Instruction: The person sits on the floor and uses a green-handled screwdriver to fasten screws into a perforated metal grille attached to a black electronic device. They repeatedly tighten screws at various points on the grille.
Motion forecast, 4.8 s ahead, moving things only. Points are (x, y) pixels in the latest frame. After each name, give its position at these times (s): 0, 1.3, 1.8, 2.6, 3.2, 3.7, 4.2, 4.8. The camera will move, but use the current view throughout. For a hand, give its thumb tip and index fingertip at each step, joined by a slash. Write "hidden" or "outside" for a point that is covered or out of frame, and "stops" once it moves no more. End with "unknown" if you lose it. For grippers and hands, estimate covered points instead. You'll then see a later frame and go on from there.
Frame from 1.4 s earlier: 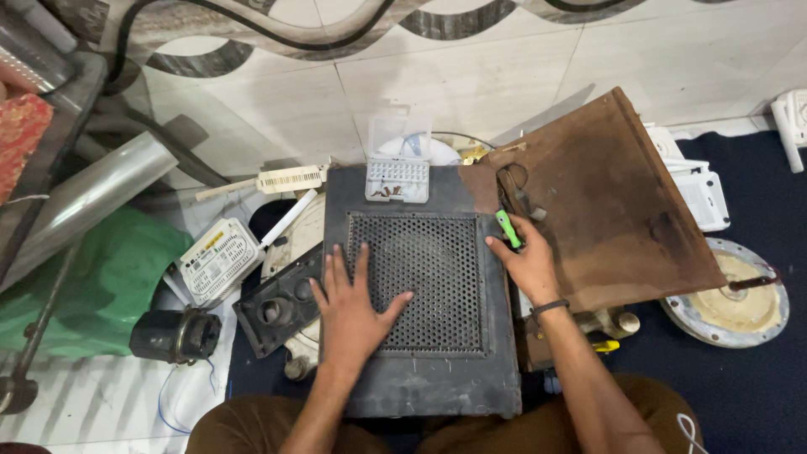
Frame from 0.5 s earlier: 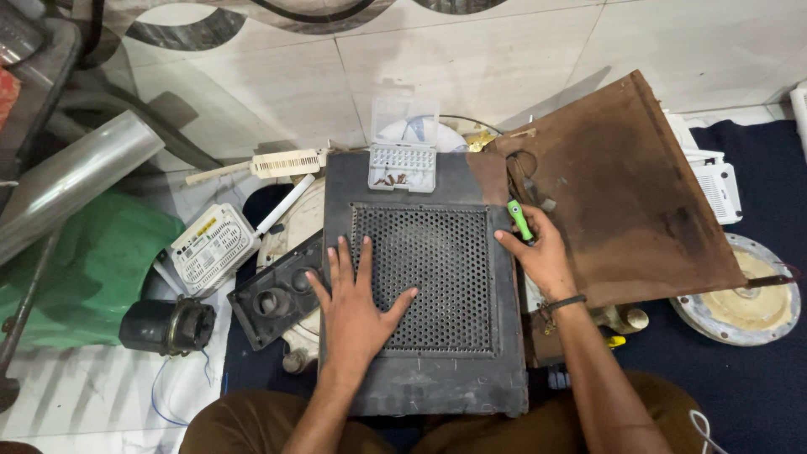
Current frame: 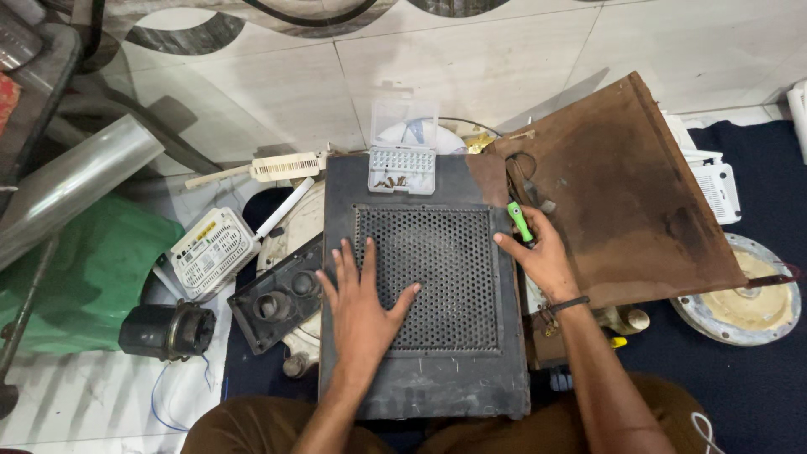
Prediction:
green-handled screwdriver: (520, 223) (514, 237) (517, 235) (514, 241) (519, 232) (515, 236) (521, 231) (524, 229)
left hand: (419, 286)/(363, 241) (379, 274)/(358, 242) (377, 274)/(357, 243) (376, 275)/(357, 245) (385, 271)/(358, 238) (391, 268)/(361, 232) (508, 252)/(471, 199) (505, 256)/(484, 213)
right hand: (495, 238)/(511, 209) (490, 252)/(506, 227) (490, 258)/(502, 238) (494, 273)/(504, 247) (507, 236)/(507, 209) (505, 240)/(503, 219) (507, 235)/(505, 206) (506, 231)/(502, 203)

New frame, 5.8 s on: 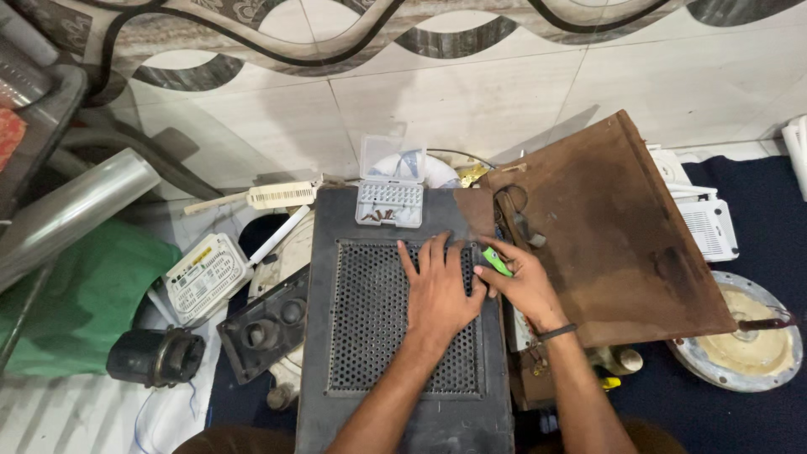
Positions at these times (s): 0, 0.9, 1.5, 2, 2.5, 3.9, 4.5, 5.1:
green-handled screwdriver: (497, 262) (496, 257) (498, 258) (496, 261) (498, 260) (502, 259) (497, 259) (424, 206)
left hand: (477, 280)/(457, 242) (461, 401)/(487, 330) (464, 400)/(485, 340) (463, 400)/(482, 341) (463, 400)/(483, 341) (335, 259)/(332, 233) stops
right hand: (476, 273)/(477, 241) (478, 262)/(479, 240) (477, 261)/(479, 237) (477, 263)/(476, 236) (479, 263)/(478, 238) (479, 263)/(479, 240) (477, 263)/(478, 240) (412, 212)/(419, 199)

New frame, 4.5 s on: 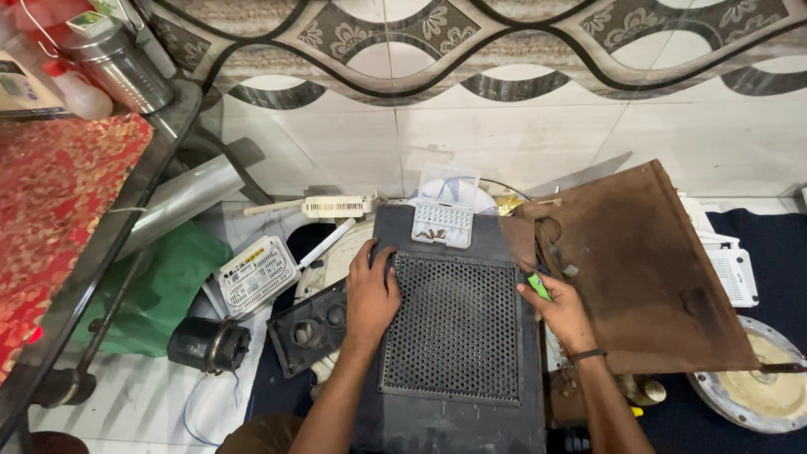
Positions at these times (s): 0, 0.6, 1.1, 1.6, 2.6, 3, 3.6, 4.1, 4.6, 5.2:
green-handled screwdriver: (538, 286) (479, 232) (440, 223) (438, 218) (410, 368) (402, 385) (400, 396) (400, 399) (431, 375) (416, 353)
left hand: (391, 271)/(390, 248) (393, 273)/(394, 250) (398, 275)/(396, 250) (395, 274)/(393, 249) (370, 373)/(392, 352) (375, 380)/(389, 354) (380, 388)/(386, 366) (385, 392)/(387, 378) (389, 400)/(387, 386) (390, 401)/(389, 384)
right hand: (519, 289)/(520, 268) (468, 236)/(473, 225) (435, 234)/(443, 226) (435, 229)/(443, 216) (400, 376)/(401, 357) (400, 388)/(398, 370) (399, 396)/(392, 380) (398, 403)/(385, 383) (416, 380)/(410, 370) (402, 358)/(390, 362)

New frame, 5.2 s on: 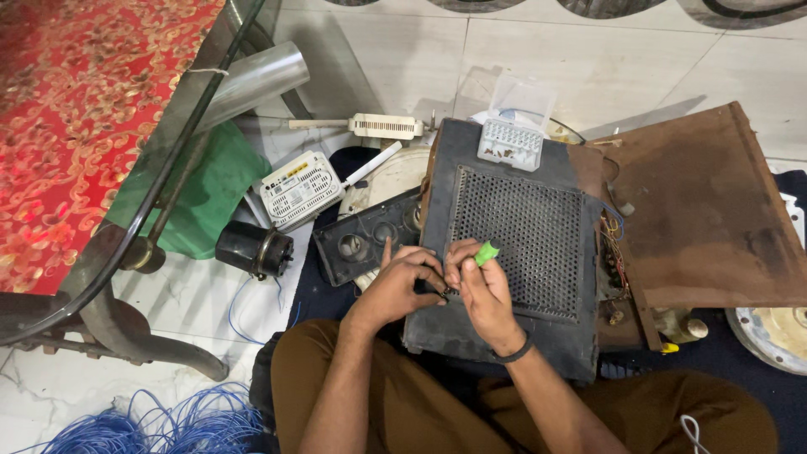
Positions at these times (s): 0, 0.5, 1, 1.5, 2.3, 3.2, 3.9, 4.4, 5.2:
green-handled screwdriver: (483, 257) (481, 258) (466, 269) (468, 279) (470, 279) (470, 272) (469, 268) stops
right hand: (468, 261)/(455, 264) (465, 262)/(454, 266) (461, 282)/(439, 270) (453, 294)/(453, 279) (439, 291)/(467, 279) (449, 285)/(473, 275) (458, 290)/(454, 267) (447, 275)/(485, 266) (456, 284)/(482, 272)

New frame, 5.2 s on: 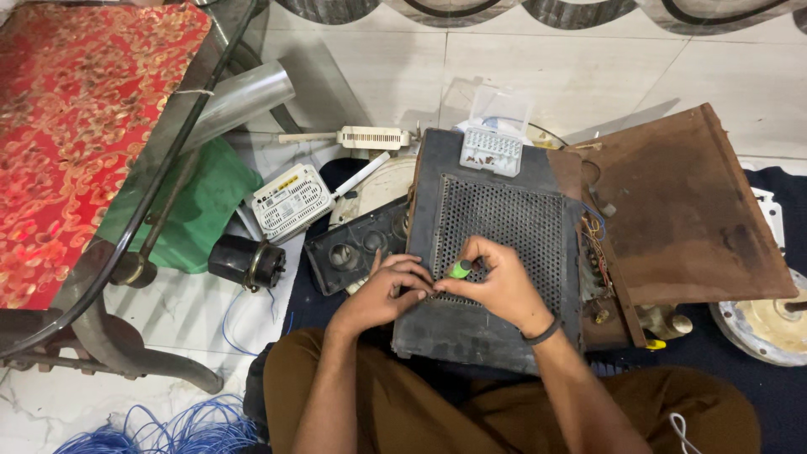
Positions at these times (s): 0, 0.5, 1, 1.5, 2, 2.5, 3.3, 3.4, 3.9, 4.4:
green-handled screwdriver: (459, 270) (458, 273) (454, 297) (443, 299) (451, 295) (448, 295) (451, 279) stops
left hand: (425, 300)/(430, 296) (424, 311)/(428, 300) (425, 312)/(427, 304) (424, 311)/(431, 301) (429, 314)/(427, 301) (428, 314)/(426, 305) (443, 301)/(446, 294) (438, 298)/(443, 295) (435, 294)/(446, 285) (441, 293)/(442, 294)
right hand: (441, 288)/(466, 274) (430, 281)/(460, 271) (429, 316)/(431, 300) (430, 316)/(439, 295) (424, 305)/(456, 290) (443, 313)/(436, 285) (438, 296)/(451, 274) (445, 294)/(439, 269) (439, 286)/(464, 275) (435, 292)/(437, 273)

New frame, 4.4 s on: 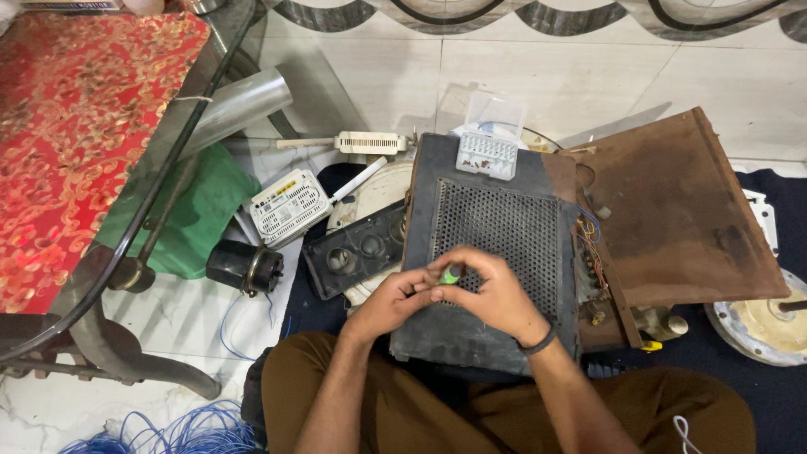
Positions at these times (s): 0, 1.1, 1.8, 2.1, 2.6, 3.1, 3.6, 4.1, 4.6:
green-handled screwdriver: (449, 275) (450, 281) (485, 269) (498, 262) (502, 259) (484, 265) (463, 269) (457, 272) (454, 274)
left hand: (441, 295)/(442, 296) (433, 292)/(436, 289) (419, 321)/(426, 289) (422, 308)/(427, 283) (420, 296)/(426, 273) (419, 293)/(424, 277) (420, 287)/(428, 275) (408, 279)/(445, 261) (409, 278)/(443, 263)
right hand: (435, 293)/(437, 275) (437, 298)/(439, 281) (466, 282)/(467, 270) (478, 275)/(478, 263) (482, 270)/(484, 259) (467, 277)/(467, 267) (444, 285)/(450, 273) (439, 289)/(443, 274) (438, 292)/(439, 276)

